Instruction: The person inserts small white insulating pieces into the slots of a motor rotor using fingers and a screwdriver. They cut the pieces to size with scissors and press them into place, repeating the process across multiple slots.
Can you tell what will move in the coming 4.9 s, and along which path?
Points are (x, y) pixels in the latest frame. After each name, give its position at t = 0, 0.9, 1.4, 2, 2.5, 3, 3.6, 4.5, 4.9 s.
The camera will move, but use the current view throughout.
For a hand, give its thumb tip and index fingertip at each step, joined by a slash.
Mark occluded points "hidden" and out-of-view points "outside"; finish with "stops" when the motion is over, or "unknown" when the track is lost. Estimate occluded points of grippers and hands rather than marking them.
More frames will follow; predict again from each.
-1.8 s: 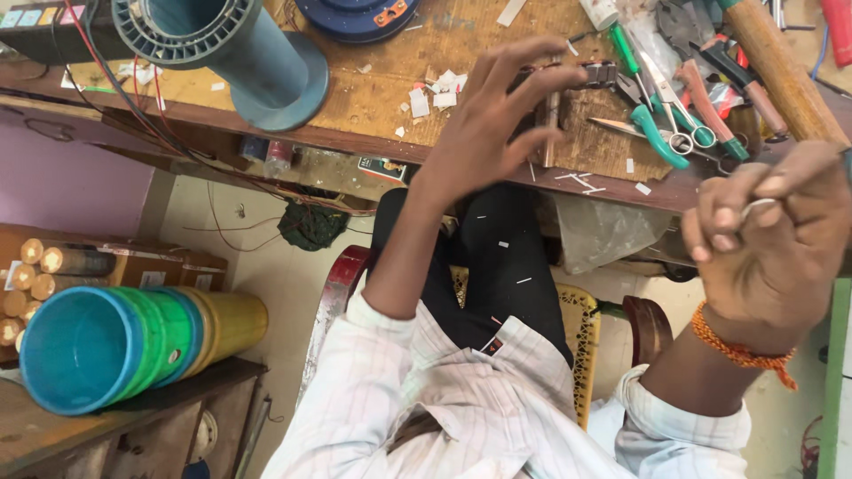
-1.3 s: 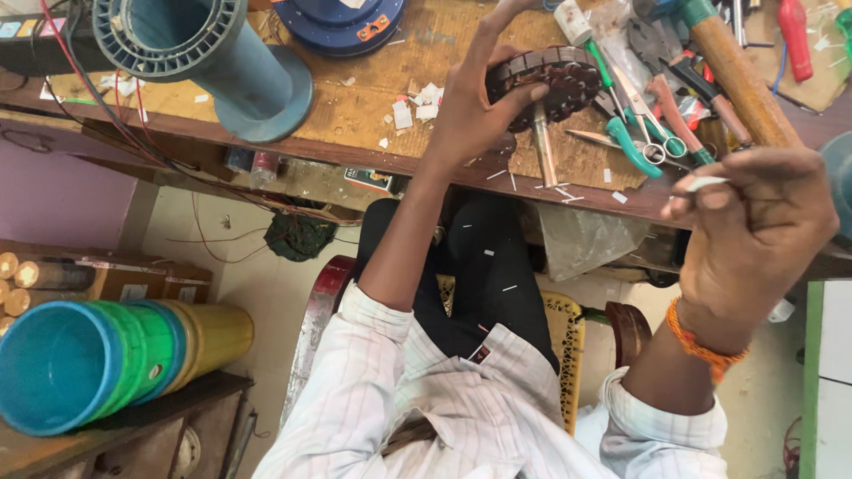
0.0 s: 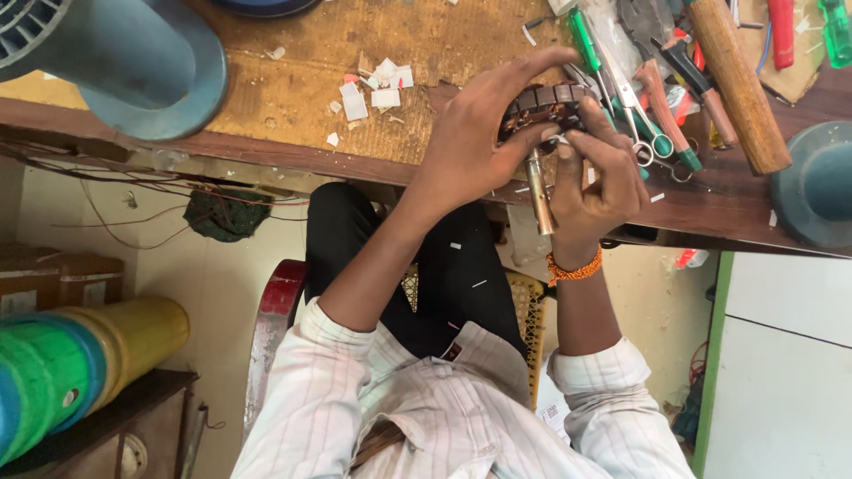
motor rotor with copper windings and steel shaft: (546, 114) (550, 104) (557, 120) (559, 129) (568, 131) (549, 121) (551, 125) (555, 124) (568, 127)
small white insulating piece: (560, 138) (571, 134) (593, 105) (590, 114) (598, 118) (591, 109) (593, 119) (579, 129) (586, 134)
left hand: (550, 131)/(562, 54) (552, 120)/(573, 73) (563, 122)/(579, 78) (570, 131)/(585, 88) (577, 137)/(600, 76) (568, 111)/(585, 81) (577, 120)/(576, 96) (573, 138)/(573, 100) (584, 145)/(566, 113)
right hand: (564, 135)/(577, 135) (572, 130)/(592, 127) (605, 105)/(618, 106) (599, 125)/(608, 106) (610, 122)/(619, 116) (610, 110)/(615, 112) (610, 118)/(623, 118) (605, 130)/(599, 131) (611, 131)/(603, 127)

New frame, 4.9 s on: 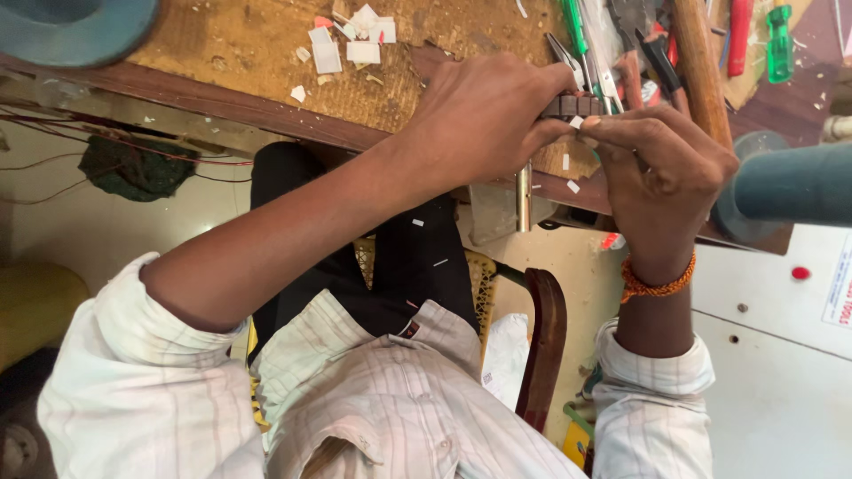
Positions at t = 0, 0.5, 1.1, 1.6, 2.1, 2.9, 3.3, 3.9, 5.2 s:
motor rotor with copper windings and steel shaft: (559, 112) (592, 116) (581, 102) (578, 89) (547, 137) (540, 141) (548, 138) (541, 155) (530, 152)
small white insulating piece: (576, 121) (590, 129) (587, 113) hidden hidden (550, 148) (552, 147) (540, 166) (540, 191)
left hand: (568, 131)/(552, 96) (579, 139)/(558, 104) (584, 122)/(563, 84) (567, 110)/(562, 73) unknown
right hand: (600, 121)/(596, 116) (617, 143)/(605, 137) (604, 125)/(597, 118) (596, 105)/(587, 102) (596, 122)/(582, 119) (545, 155)/(588, 117) (549, 155)/(575, 102) (537, 177)/(564, 115) (536, 185)/(557, 153)

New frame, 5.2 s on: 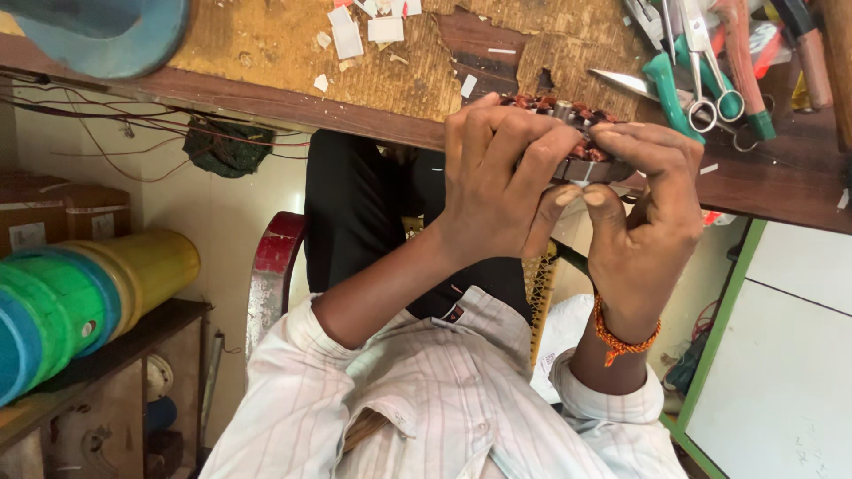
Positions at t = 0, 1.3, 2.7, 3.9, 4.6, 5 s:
motor rotor with copper windings and steel shaft: (572, 138) (590, 145) (565, 144) (589, 76) (576, 92) (594, 87)
small white insulating piece: (583, 185) (603, 160) hidden hidden hidden hidden
green-handled screwdriver with steel shaft: (633, 1) (633, 1) (633, 1) (633, 1) outside outside
left hand: (585, 189)/(572, 129) (581, 185)/(592, 122) (567, 208)/(578, 155) (568, 108)/(569, 6) (593, 121)/(586, 55) (602, 121)/(610, 45)
right hand: (572, 181)/(608, 138) (612, 160)/(634, 112) (580, 187)/(616, 150) outside outside outside

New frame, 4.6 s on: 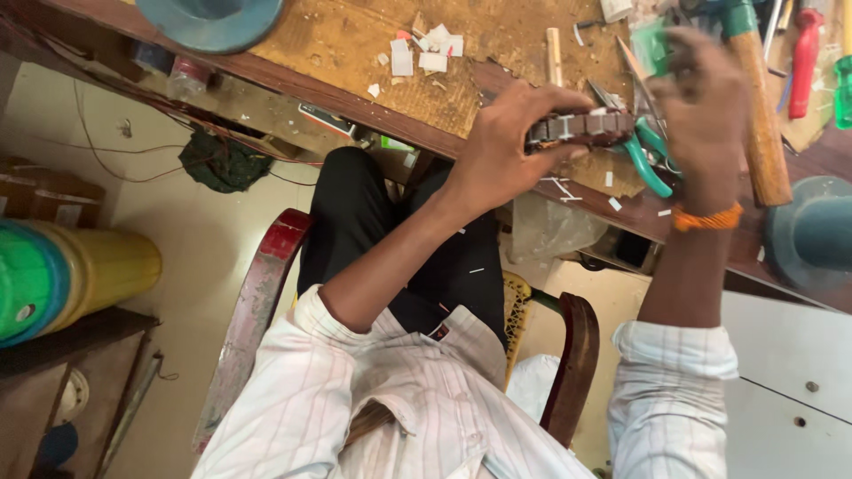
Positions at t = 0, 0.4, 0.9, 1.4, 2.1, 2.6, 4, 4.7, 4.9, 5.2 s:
motor rotor with copper windings and steel shaft: (576, 129) (589, 128) (579, 127) (578, 122) (602, 123) (603, 119) (575, 135) (575, 158) (579, 155) (575, 146)
green-handled screwdriver with steel shaft: (652, 53) (777, 127) (701, 100) (651, 104) (665, 122) (666, 120) (757, 84) (719, 153) (702, 158) (706, 148)
left hand: (587, 154)/(587, 101) (593, 157)/(605, 97) (588, 156)/(598, 94) (583, 147)/(599, 90) (600, 143)/(619, 87) (597, 140)/(618, 83) (591, 159)/(594, 108) (583, 183)/(606, 135) (584, 181)/(603, 133) (582, 169)/(597, 121)
right hand: (656, 87)/(670, 43) (806, 145)/(806, 105) (731, 121)/(732, 90) (711, 129)/(725, 91) (656, 122)/(684, 117) (660, 122)/(687, 116) (706, 98)/(717, 76) (686, 172)/(697, 162) (681, 176)/(699, 162) (675, 171)/(697, 159)

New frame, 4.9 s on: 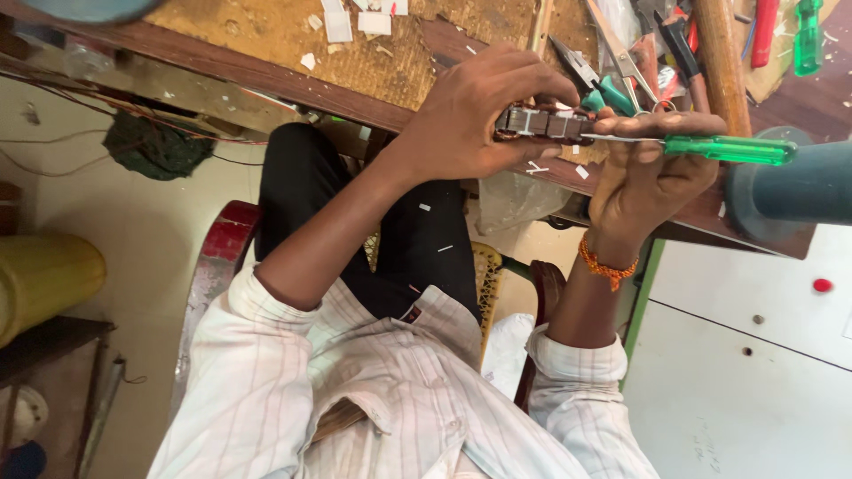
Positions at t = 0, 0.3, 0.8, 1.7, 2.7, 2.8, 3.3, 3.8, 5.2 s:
motor rotor with copper windings and steel shaft: (543, 124) (539, 114) (533, 111) (536, 105) (551, 92) (545, 99) (548, 95) (532, 111) (502, 147)
green-handled screwdriver with steel shaft: (687, 146) (684, 146) (682, 133) (670, 137) (653, 119) (655, 118) (616, 166) (676, 155) (632, 185)
left hand: (550, 152)/(568, 98) (547, 139)/(560, 85) (538, 142)/(550, 82) (541, 134)/(559, 77) (561, 122)/(578, 61) (550, 126)/(569, 67) (557, 122)/(579, 68) (530, 137)/(563, 87) (482, 183)/(509, 137)
right hand: (649, 141)/(666, 124) (643, 137)/(665, 121) (643, 123)/(667, 107) (616, 112)/(641, 109) (614, 94)/(632, 83) (615, 99)/(633, 88) (597, 129)/(606, 123) (623, 135)/(647, 129) (586, 177)/(615, 162)

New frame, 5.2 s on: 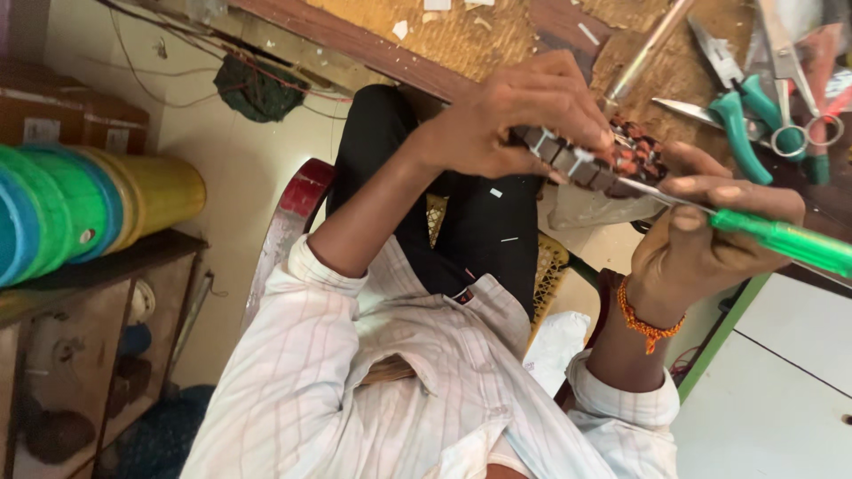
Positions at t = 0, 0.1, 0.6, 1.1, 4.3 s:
motor rotor with copper windings and steel shaft: (592, 153) (584, 159) (581, 149) (594, 130) (633, 87)
green-handled screwdriver with steel shaft: (745, 224) (732, 206) (723, 211) (735, 205) hidden
left hand: (561, 188)/(604, 143) (555, 194)/(595, 153) (551, 190)/(583, 142) (567, 161)/(599, 103) (620, 101)/(635, 43)
right hand: (688, 204)/(730, 191) (686, 191)/(723, 180) (673, 191)/(720, 177) (685, 196)/(714, 177) (828, 4)/outside

